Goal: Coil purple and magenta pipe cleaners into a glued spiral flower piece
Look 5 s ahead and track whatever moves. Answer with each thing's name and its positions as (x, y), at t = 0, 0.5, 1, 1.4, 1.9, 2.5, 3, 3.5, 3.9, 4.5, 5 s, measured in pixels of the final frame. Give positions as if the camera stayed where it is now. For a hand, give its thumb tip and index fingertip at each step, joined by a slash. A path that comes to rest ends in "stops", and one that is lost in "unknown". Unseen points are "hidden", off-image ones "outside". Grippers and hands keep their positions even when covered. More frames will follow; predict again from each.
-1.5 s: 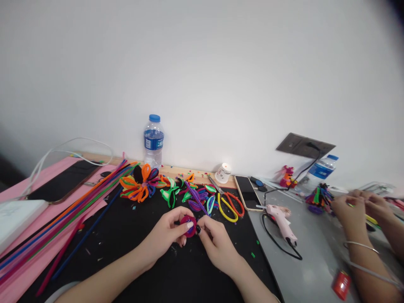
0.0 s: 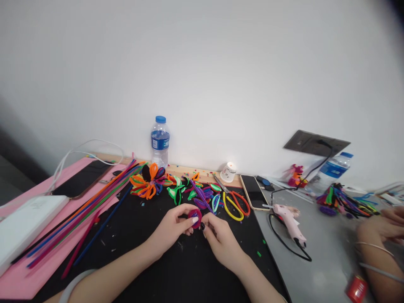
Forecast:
left hand: (198, 218)/(199, 212) (196, 221)/(199, 208) (197, 222)/(200, 208) (198, 223)/(200, 207) (198, 220)/(200, 211) (200, 222)/(201, 210) (197, 215)/(196, 203) stops
right hand: (205, 227)/(201, 233) (205, 226)/(202, 232) (204, 226)/(204, 233) (202, 224)/(204, 231) (202, 225)/(204, 231) (201, 229)/(201, 234) (210, 215)/(212, 227) (212, 214)/(217, 228) (210, 219)/(214, 226) (204, 229)/(208, 230) (205, 221)/(208, 227)

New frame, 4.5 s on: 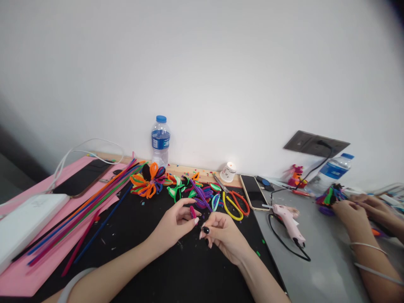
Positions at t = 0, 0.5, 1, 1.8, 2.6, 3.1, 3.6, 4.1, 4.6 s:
left hand: (198, 220)/(196, 204) (199, 220)/(197, 204) (199, 221)/(197, 205) (199, 220)/(197, 205) (199, 214)/(201, 213) (200, 217)/(202, 213) (202, 217)/(200, 209) stops
right hand: (204, 229)/(208, 229) (205, 221)/(207, 227) (204, 225)/(204, 219) (212, 217)/(215, 228) (214, 212)/(216, 222) (201, 229)/(202, 226) (203, 229)/(203, 227) (200, 228)/(202, 227) (199, 225)/(200, 223)

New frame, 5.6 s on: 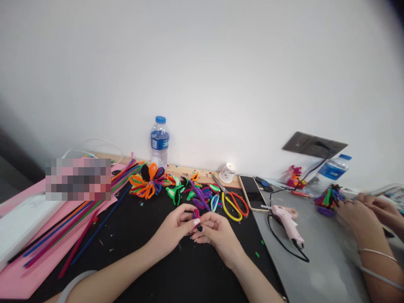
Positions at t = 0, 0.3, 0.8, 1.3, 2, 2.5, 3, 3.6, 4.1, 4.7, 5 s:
left hand: (201, 221)/(198, 214) (201, 221)/(198, 214) (201, 221)/(198, 215) (201, 219)/(197, 213) (200, 219)/(201, 213) (200, 221)/(201, 214) (202, 223)/(202, 216) (203, 225)/(204, 215) (205, 230)/(205, 219) (203, 227)/(201, 216) (202, 224)/(200, 212)
right hand: (199, 227)/(200, 224) (199, 227)/(200, 224) (197, 228)/(200, 224) (198, 226)/(200, 223) (202, 221)/(200, 224) (203, 222)/(201, 225) (203, 223)/(200, 226) (204, 223)/(201, 229) (207, 224)/(204, 232) (215, 217)/(214, 228) (219, 212)/(219, 224)

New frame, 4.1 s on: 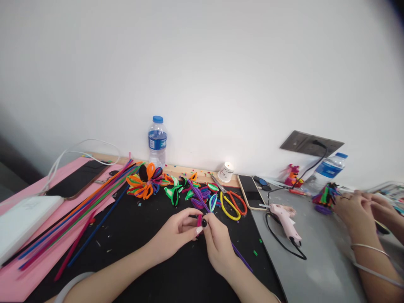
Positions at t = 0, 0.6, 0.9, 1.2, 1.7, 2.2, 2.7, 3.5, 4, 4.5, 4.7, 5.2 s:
purple and magenta pipe cleaner spiral: (199, 223) (196, 221) (196, 218) (194, 215) (193, 214) stops
left hand: (203, 229)/(203, 219) (201, 227)/(199, 216) (200, 223)/(198, 212) (198, 220)/(196, 209) (197, 217)/(195, 208) (197, 216)/(194, 207) stops
right hand: (205, 223)/(202, 231) (213, 217)/(213, 228) (217, 211)/(217, 223) (223, 206)/(222, 218) (221, 206)/(224, 220) (219, 207)/(223, 224) (214, 209)/(217, 218) (212, 212)/(217, 221) (209, 215)/(215, 223) (211, 217)/(206, 215) stops

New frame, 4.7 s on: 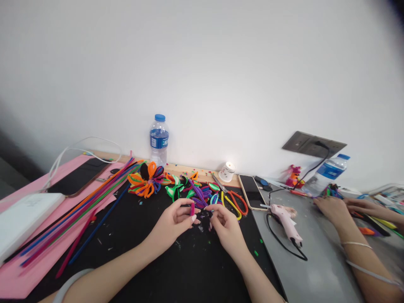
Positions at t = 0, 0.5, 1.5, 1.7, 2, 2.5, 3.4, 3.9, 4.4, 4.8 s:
right hand: (212, 216)/(207, 212) (213, 217)/(209, 213) (218, 222)/(210, 226) (218, 215)/(209, 224) (208, 215)/(207, 219) (208, 216)/(208, 217) (207, 217)/(205, 207) (222, 210)/(218, 218) (224, 204)/(217, 205) (212, 212)/(209, 229)

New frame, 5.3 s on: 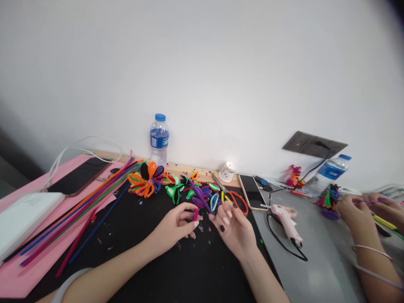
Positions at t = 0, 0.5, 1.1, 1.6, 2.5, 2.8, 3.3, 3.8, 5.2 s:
right hand: (234, 207)/(232, 217) (211, 213)/(210, 235) (231, 207)/(229, 218) (214, 218)/(205, 243) (218, 208)/(203, 217) (227, 213)/(198, 224) (224, 210)/(201, 213) (222, 210)/(201, 207) (222, 208)/(202, 205)

